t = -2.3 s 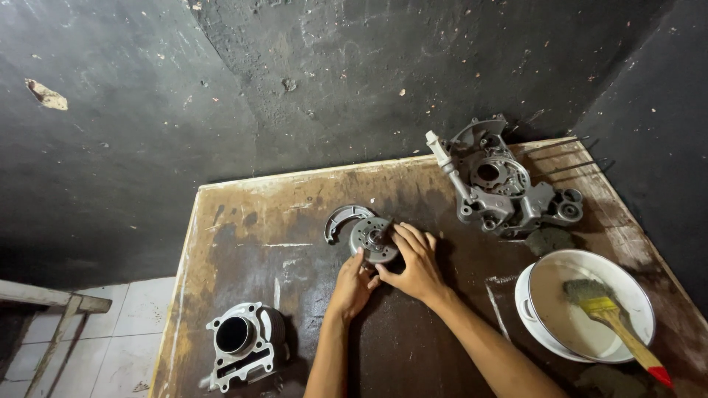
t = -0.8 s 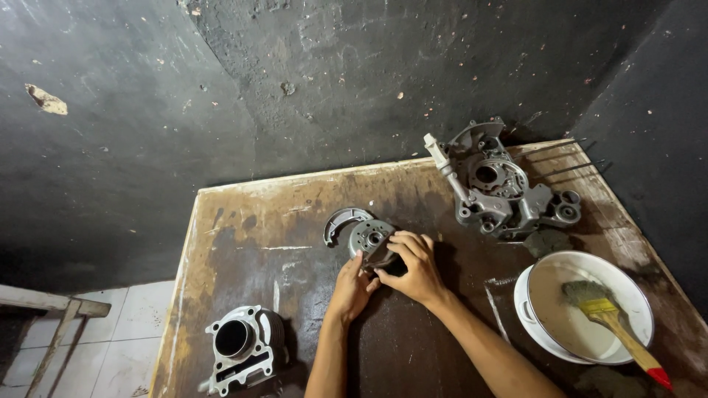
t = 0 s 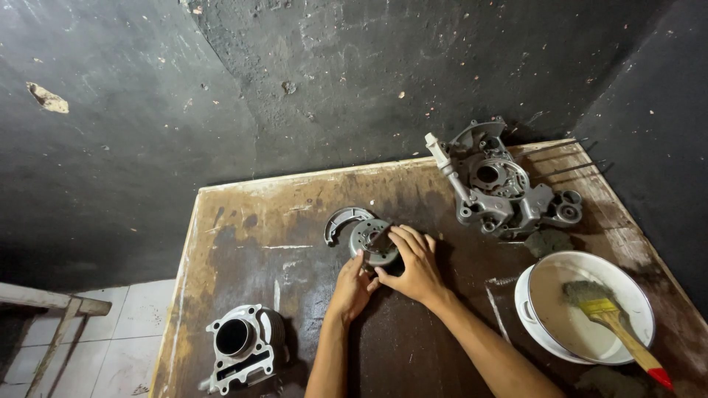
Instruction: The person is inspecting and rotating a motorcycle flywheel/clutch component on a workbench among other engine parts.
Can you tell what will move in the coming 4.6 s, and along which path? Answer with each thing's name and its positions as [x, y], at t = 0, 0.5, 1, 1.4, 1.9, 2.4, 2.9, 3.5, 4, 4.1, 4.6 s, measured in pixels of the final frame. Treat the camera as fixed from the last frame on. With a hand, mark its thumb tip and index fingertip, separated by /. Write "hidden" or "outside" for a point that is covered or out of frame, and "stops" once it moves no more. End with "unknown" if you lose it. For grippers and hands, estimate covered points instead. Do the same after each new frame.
right hand: [378, 271]/[391, 233] [380, 271]/[389, 244] [380, 270]/[391, 236] [380, 271]/[388, 245] [380, 269]/[390, 238] [382, 272]/[389, 244] [379, 269]/[390, 235] [381, 271]/[388, 243] [380, 271]/[389, 245] [381, 275]/[387, 249] [380, 269]/[392, 236]

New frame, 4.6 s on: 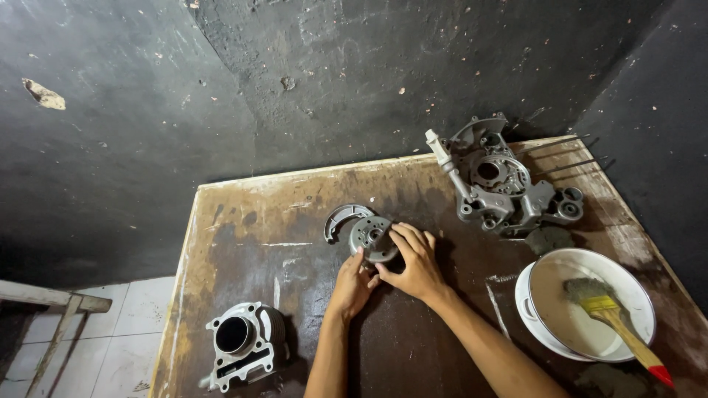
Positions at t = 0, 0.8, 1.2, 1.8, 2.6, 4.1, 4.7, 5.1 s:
small dark piece of sandpaper: [385, 243] [384, 241] [387, 251] [387, 251] [393, 243] [397, 248] [396, 244] [400, 248]
left hand: [358, 246]/[372, 252] [359, 246]/[372, 252] [359, 247]/[373, 253] [359, 246]/[373, 253] [372, 257]/[382, 267] [382, 264]/[387, 269] [379, 262]/[385, 270] [373, 258]/[382, 271]

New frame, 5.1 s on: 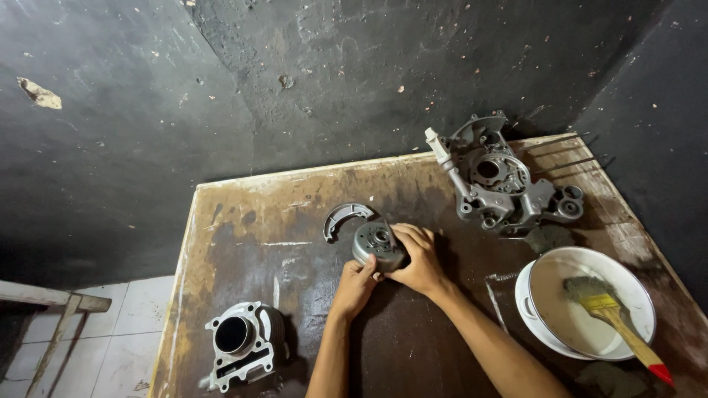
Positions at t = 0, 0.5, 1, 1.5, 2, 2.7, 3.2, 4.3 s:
left hand: [372, 256]/[380, 270] [364, 251]/[383, 255] [358, 247]/[381, 248] [381, 263]/[387, 265] [370, 254]/[386, 260] stops
right hand: [375, 275]/[390, 230] [385, 262]/[395, 239] [393, 251]/[394, 233] [389, 255]/[392, 238] [392, 254]/[396, 234] [384, 259]/[393, 236] [388, 259]/[394, 233] [390, 256]/[395, 235]

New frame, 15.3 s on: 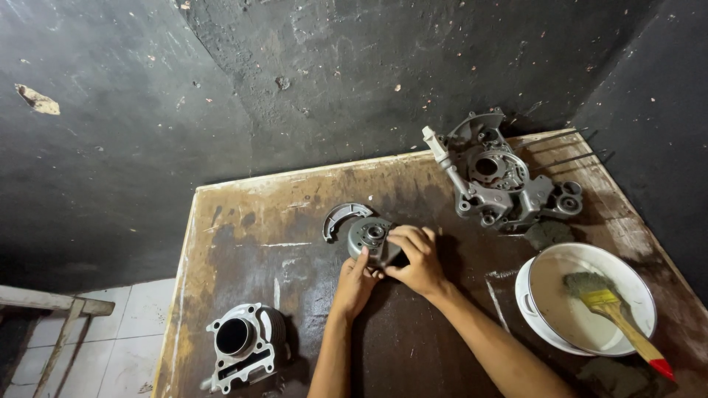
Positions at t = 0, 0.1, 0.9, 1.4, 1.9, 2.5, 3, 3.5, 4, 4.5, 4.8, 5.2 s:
left hand: [364, 248]/[377, 258] [363, 249]/[377, 258] [362, 248]/[377, 253] [362, 249]/[376, 257] [363, 247]/[376, 255] [362, 246]/[377, 253] [362, 247]/[375, 256] [350, 242]/[375, 243] [352, 243]/[372, 243] [358, 246]/[376, 257] stops

